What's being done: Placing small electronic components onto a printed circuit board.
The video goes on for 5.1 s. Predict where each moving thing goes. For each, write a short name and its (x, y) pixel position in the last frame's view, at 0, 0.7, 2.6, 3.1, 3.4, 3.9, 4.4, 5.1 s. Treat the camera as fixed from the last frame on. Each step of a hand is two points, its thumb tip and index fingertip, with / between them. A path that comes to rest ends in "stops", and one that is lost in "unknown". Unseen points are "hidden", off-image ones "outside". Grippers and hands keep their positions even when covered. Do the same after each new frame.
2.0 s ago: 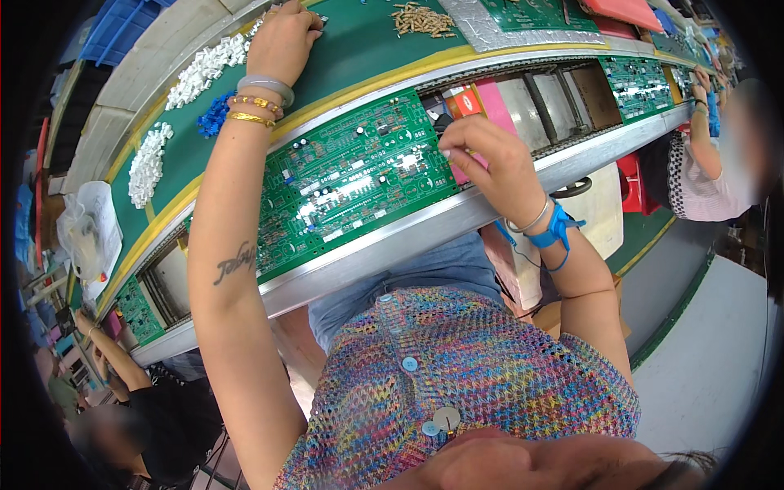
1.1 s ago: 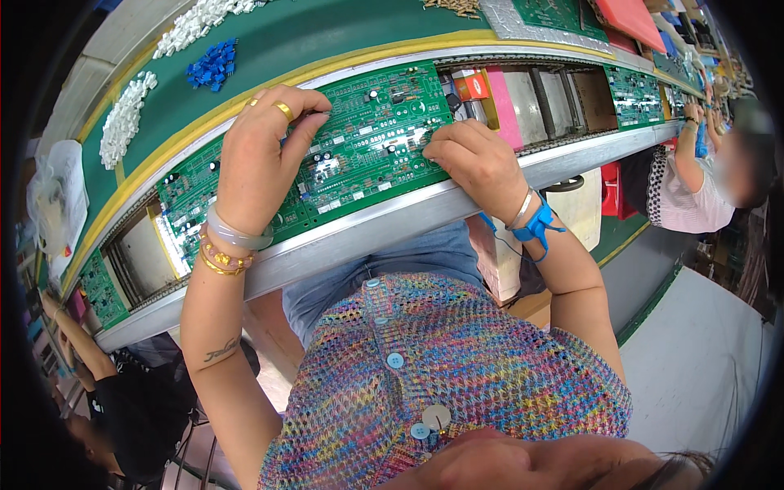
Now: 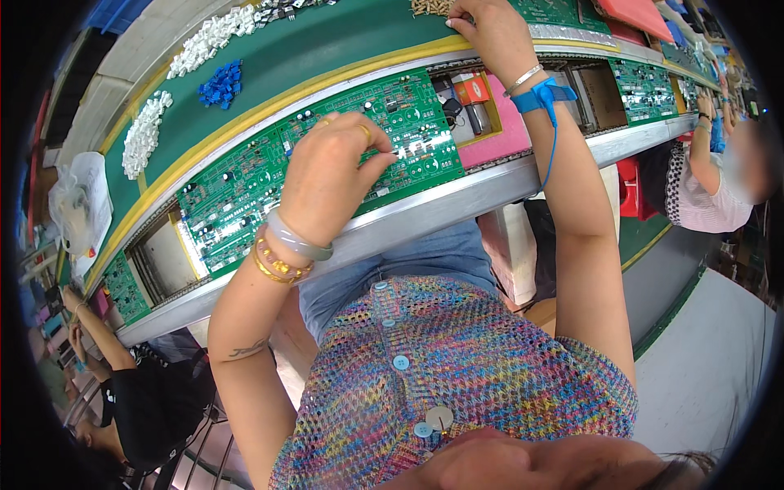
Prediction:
black transistor with metal tab: hidden hidden hidden (193, 221) (206, 247) (208, 262) hidden hidden
left hand: (387, 157)/(382, 152) (402, 157)/(398, 151) (312, 29)/(312, 21) (197, 227)/(194, 209) (207, 255)/(204, 239) (209, 270)/(207, 257) (215, 265)/(216, 253) (245, 192)/(238, 186)
right hand: (457, 23)/(462, 16) (449, 20)/(450, 15) (352, 113)/(341, 104) (292, 150)/(286, 145) (294, 153)/(287, 147) (293, 157)/(278, 156) (381, 22)/(383, 13) (430, 18)/(428, 11)

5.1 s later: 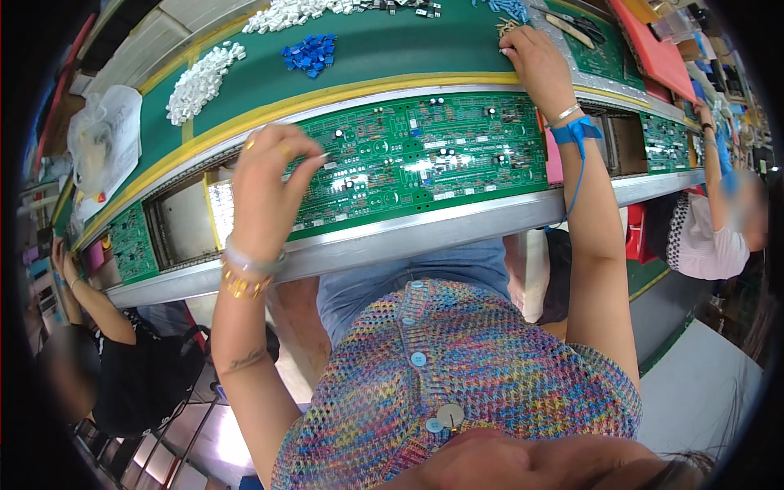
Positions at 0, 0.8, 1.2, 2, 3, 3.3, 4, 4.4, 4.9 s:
black transistor with metal tab: hidden hidden hidden (350, 70) (340, 143) (377, 187) hidden hidden hidden
small tan resistor: hidden hidden (489, 51) (397, 180) (397, 185) hidden hidden hidden hidden
left hand: (316, 164)/(311, 155) (349, 141)/(346, 133) (380, 27)/(371, 18) (338, 80)/(328, 77) (335, 150)/(334, 140) (369, 188)/(363, 182) (369, 190)/(367, 183) (253, 156)/(247, 168) (275, 152)/(265, 169)
right hand: (508, 49)/(508, 42) (515, 41)/(516, 35) (498, 59)/(502, 50) (408, 187)/(406, 180) (421, 188)/(410, 179) (447, 216)/(443, 207) (443, 221)/(439, 213) (544, 82)/(547, 72) (506, 18)/(509, 10)

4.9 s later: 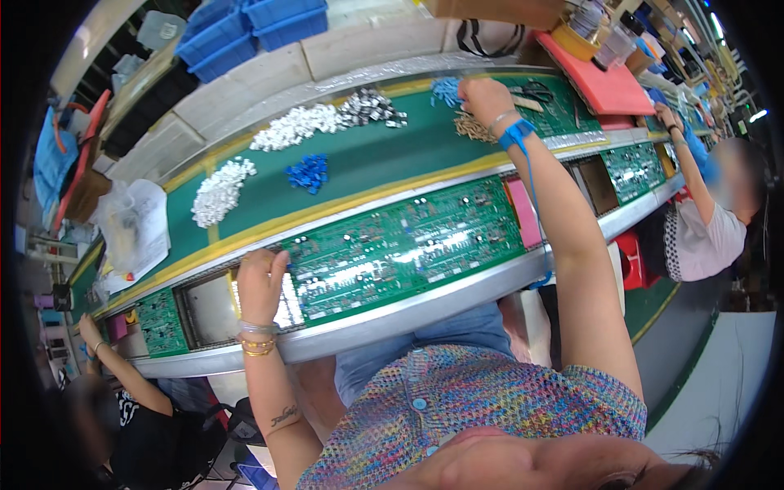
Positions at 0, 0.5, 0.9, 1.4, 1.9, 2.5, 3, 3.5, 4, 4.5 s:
small light blue resistor: hidden hidden hidden hidden hidden hidden hidden (463, 218) (405, 218) (495, 211)
right hand: (463, 103)/(464, 95) (467, 95)/(464, 89) (501, 190)/(500, 181) (503, 195)/(507, 187) (504, 191)/(503, 183) (454, 113)/(456, 110) (433, 106)/(436, 101) (472, 221)/(470, 213) (422, 225)/(413, 217) (501, 224)/(492, 211)

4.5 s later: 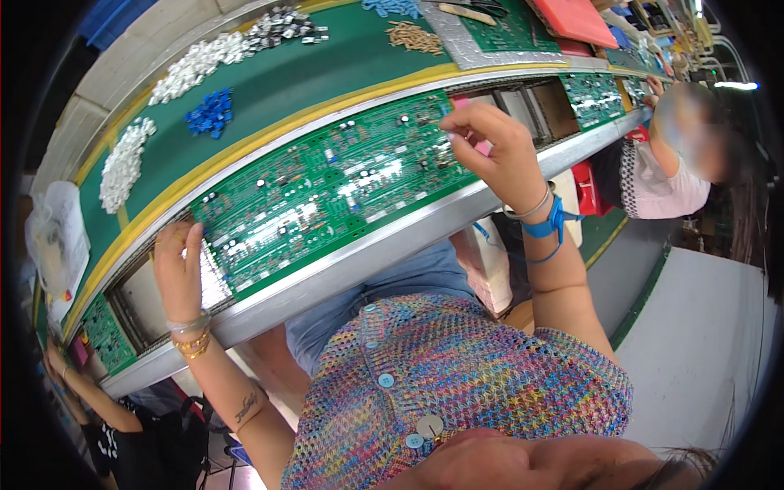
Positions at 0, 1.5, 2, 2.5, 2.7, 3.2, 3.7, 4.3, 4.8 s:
green printed circuit board panel: (333, 186) (358, 178) (375, 164) (372, 171) stops
small light blue resistor: hidden hidden (414, 11) (368, 133) (368, 134) (368, 133) (363, 132) hidden hidden
left hand: (198, 227)/(195, 234) (226, 227)/(214, 226) (247, 216)/(235, 214) (253, 218)/(238, 211) (254, 219)/(238, 211) (253, 220)/(239, 211) (255, 220)/(239, 213) (273, 225)/(250, 206) (296, 199)/(278, 195)
right hand: (452, 147)/(441, 131) (457, 53)/(460, 41) (416, 17)/(416, 7) (375, 140)/(374, 128) (375, 141)/(375, 130) (375, 142)/(377, 131) (371, 139)/(370, 131) (422, 7)/(430, 3) (440, 9)/(440, 2)

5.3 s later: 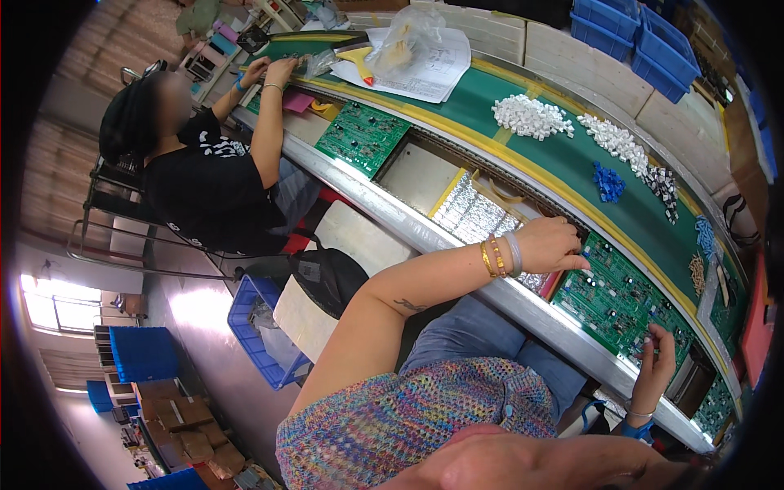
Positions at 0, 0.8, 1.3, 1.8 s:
small light blue resistor: (648, 333) (640, 334) (638, 337) (625, 338)
left hand: (585, 271)/(570, 255) (585, 269)/(565, 255) (576, 266)/(564, 250) (569, 266)/(564, 248)
right hand: (652, 341)/(651, 330) (641, 341)/(644, 332) (636, 345)/(643, 335) (625, 344)/(630, 339)

